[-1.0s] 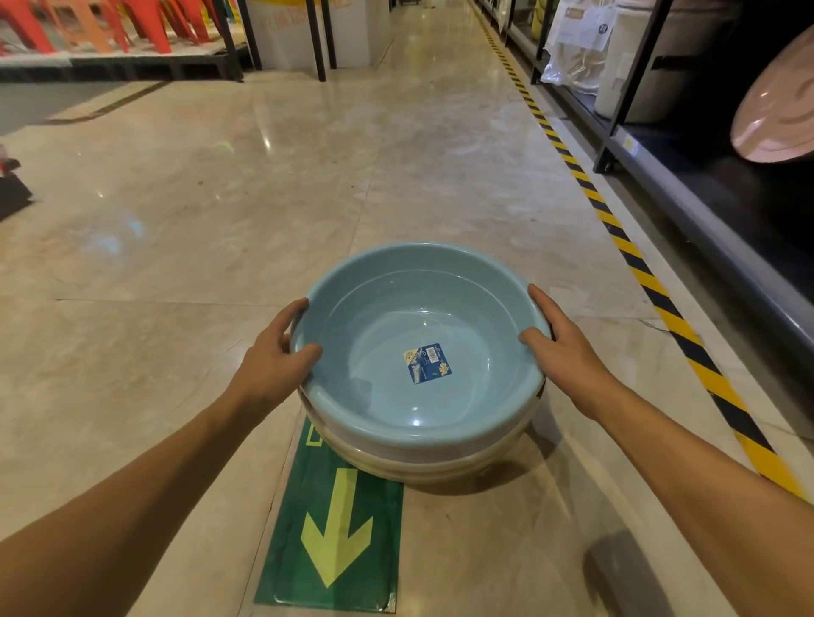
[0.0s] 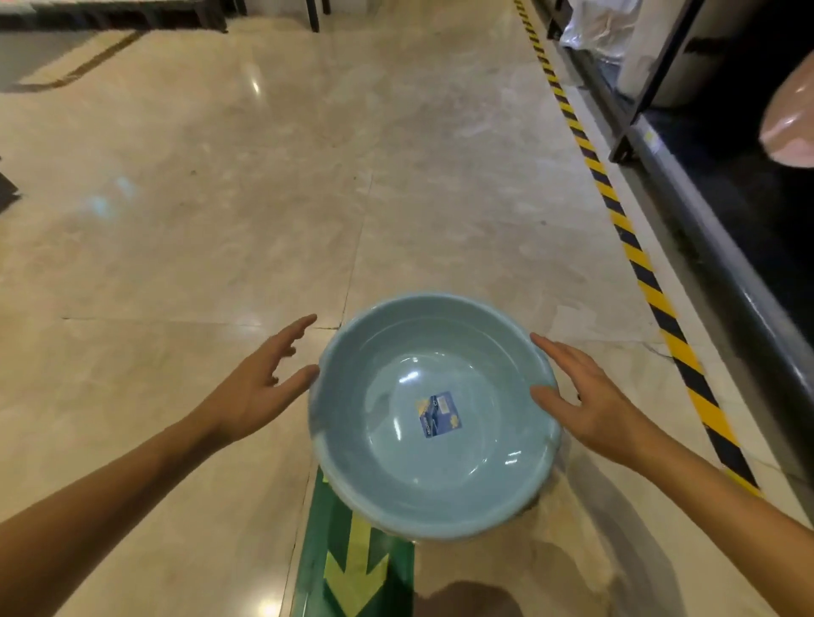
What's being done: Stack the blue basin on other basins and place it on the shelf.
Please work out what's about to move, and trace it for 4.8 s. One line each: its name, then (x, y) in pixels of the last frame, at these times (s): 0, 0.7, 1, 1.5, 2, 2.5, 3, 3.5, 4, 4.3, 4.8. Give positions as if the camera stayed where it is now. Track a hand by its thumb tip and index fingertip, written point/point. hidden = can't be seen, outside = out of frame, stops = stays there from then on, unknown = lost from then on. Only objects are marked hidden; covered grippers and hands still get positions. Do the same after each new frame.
blue plastic basin: (434, 413) (434, 419) (432, 420) (440, 398) (531, 272) (783, 230) outside outside outside outside outside
stack of white and cream basins: hidden hidden hidden (431, 515) (496, 401) (670, 381) outside outside outside outside outside
left hand: (325, 361)/(316, 313) (338, 391)/(329, 342) (337, 392)/(328, 346) (342, 365)/(332, 314) (424, 208)/(419, 155) (632, 143)/(661, 82) outside outside outside outside outside
right hand: (530, 388)/(533, 335) (531, 420)/(544, 371) (528, 422)/(545, 367) (546, 394)/(564, 340) (675, 286)/(716, 227) outside outside outside outside outside outside

